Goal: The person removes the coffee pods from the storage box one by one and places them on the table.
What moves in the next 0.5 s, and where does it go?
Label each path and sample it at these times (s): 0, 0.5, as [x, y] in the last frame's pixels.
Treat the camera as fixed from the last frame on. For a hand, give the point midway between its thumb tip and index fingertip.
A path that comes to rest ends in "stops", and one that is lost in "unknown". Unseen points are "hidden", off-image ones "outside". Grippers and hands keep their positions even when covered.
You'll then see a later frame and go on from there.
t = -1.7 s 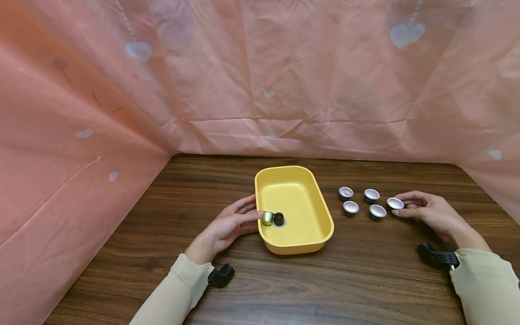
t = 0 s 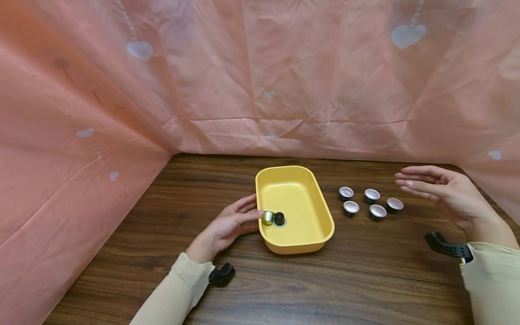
right hand: [409, 177] [373, 166]

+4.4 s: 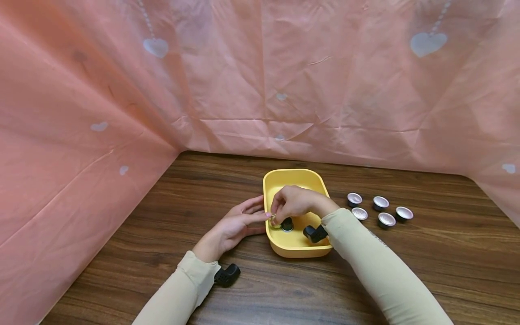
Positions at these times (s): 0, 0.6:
gold coffee pod: [275, 221] [280, 208]

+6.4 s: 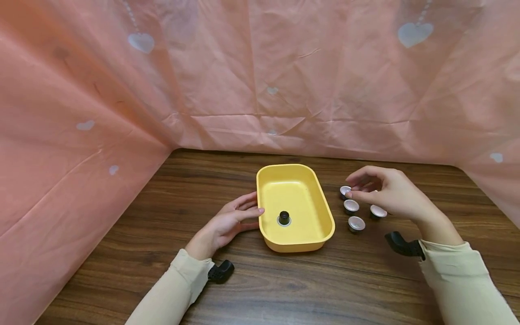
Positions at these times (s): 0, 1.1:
right hand: [352, 189] [284, 183]

